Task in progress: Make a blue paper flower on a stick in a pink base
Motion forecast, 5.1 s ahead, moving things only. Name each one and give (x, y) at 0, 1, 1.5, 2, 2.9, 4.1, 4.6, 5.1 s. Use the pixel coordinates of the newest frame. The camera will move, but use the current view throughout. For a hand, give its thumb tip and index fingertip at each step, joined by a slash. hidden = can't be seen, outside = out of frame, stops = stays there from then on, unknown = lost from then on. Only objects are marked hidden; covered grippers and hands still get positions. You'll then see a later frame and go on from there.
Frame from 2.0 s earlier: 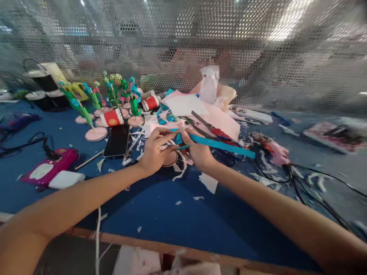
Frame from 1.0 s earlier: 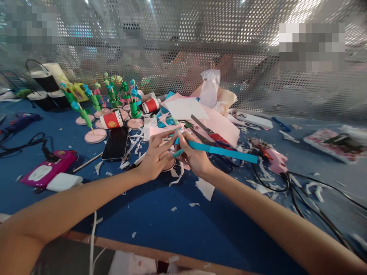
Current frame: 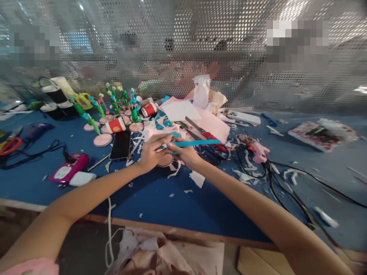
blue paper strip: (194, 143) (202, 126) (198, 130) (194, 129) (193, 129) (191, 129) (199, 131) (191, 130)
left hand: (172, 151)/(174, 140) (185, 126)/(187, 120) (181, 127)/(180, 128) (181, 122)/(176, 130) (180, 127)/(177, 129) (182, 121)/(176, 129) stops
right hand: (168, 142)/(174, 148) (188, 117)/(190, 126) (183, 120)/(186, 130) unknown

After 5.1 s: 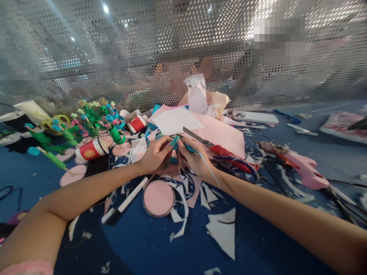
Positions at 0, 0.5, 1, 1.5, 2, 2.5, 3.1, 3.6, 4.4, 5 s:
blue paper strip: (192, 150) (198, 150) (200, 152) (202, 146) (203, 145) (198, 148) (194, 144) (195, 144) (192, 146) (192, 145)
left hand: (175, 141)/(172, 150) (179, 150)/(172, 146) (175, 146)/(172, 146) (177, 153)/(181, 147) (177, 154)/(182, 141) (174, 149)/(181, 136) (177, 157)/(188, 140) (177, 156)/(185, 137) (175, 148)/(181, 136) (180, 162)/(189, 139)
right hand: (177, 141)/(183, 152) (178, 138)/(183, 151) (177, 139)/(178, 150) (173, 146)/(178, 148) (174, 145)/(178, 148) (178, 138)/(177, 145) (175, 146)/(178, 149) (176, 142)/(180, 147) (178, 141)/(181, 146) (175, 144)/(184, 149)

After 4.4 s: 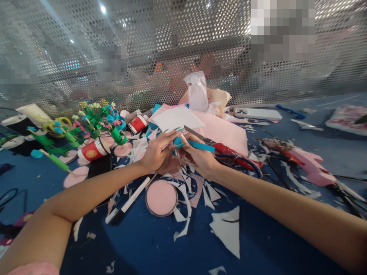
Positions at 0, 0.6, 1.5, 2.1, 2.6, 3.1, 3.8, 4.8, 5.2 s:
blue paper strip: (194, 144) (193, 144) (190, 142) (186, 145) (184, 144) (188, 149) (177, 143) stops
left hand: (176, 147)/(182, 134) (181, 161)/(190, 138) (174, 148)/(181, 137) (174, 146)/(181, 138) (174, 143)/(183, 137) (178, 155)/(188, 144) (176, 148)/(178, 136) (179, 149)/(176, 132) (177, 146)/(177, 137)
right hand: (179, 140)/(182, 145) (176, 143)/(186, 148) (180, 139)/(183, 146) (180, 137)/(181, 148) (182, 137)/(181, 148) (175, 145)/(178, 151) (180, 138)/(179, 148) (181, 137)/(182, 146) (184, 136)/(184, 146)

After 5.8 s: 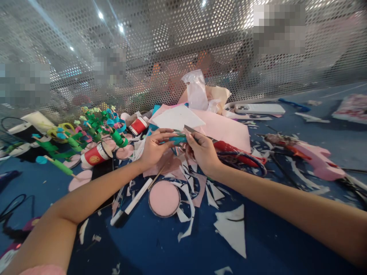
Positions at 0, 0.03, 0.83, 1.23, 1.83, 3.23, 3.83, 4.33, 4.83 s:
blue paper strip: (178, 140) (178, 140) (179, 139) (177, 141) (174, 141) (178, 149) (177, 145) (175, 144) (175, 142)
left hand: (178, 143)/(177, 135) (177, 143)/(177, 135) (174, 141)/(177, 132) (174, 142)/(179, 135) (176, 140)/(180, 135) (183, 149)/(188, 138) (176, 145)/(180, 138) (176, 146)/(178, 137) (175, 142)/(176, 130)
right hand: (185, 131)/(186, 143) (184, 131)/(187, 143) (185, 132)/(189, 141) (181, 136)/(185, 145) (174, 142)/(177, 145) (176, 141)/(181, 147) (175, 146)/(176, 145) (179, 141)/(176, 151) (173, 148)/(178, 151)

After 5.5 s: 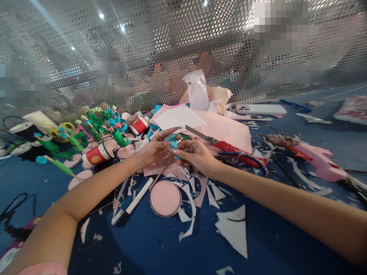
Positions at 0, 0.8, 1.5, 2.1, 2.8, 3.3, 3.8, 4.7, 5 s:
blue paper strip: (174, 144) (175, 142) (178, 143) (183, 145) (175, 143) (178, 146) (173, 144) stops
left hand: (173, 144)/(175, 129) (175, 142)/(174, 132) (171, 141)/(178, 145) (165, 134)/(181, 150) (176, 145)/(181, 138) (176, 147)/(181, 139) (173, 145)/(178, 137) (172, 143)/(178, 130) (175, 146)/(176, 132)
right hand: (171, 154)/(176, 151) (173, 151)/(176, 150) (172, 151)/(176, 153) (172, 151)/(176, 146) (177, 145)/(178, 152) (185, 144)/(178, 154) (177, 146)/(179, 157) (176, 147)/(179, 153) (174, 149)/(179, 154)

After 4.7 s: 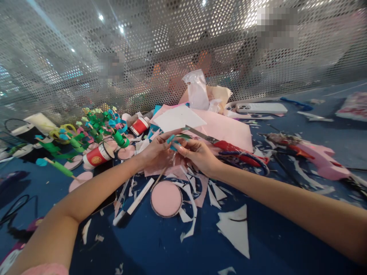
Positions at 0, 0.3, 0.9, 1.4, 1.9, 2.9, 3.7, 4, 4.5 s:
left hand: (172, 143)/(178, 131) (175, 146)/(176, 132) (173, 141)/(176, 137) (174, 144)/(186, 144) (179, 148)/(183, 144) (179, 146)/(187, 150) (184, 148)/(171, 156) (181, 143)/(175, 154) (178, 140)/(173, 152)
right hand: (176, 148)/(179, 153) (174, 149)/(179, 154) (175, 152)/(178, 155) (182, 141)/(185, 148) (179, 147)/(184, 151) (176, 147)/(177, 152) (172, 151)/(187, 156) (183, 141)/(183, 152) (179, 144)/(184, 154)

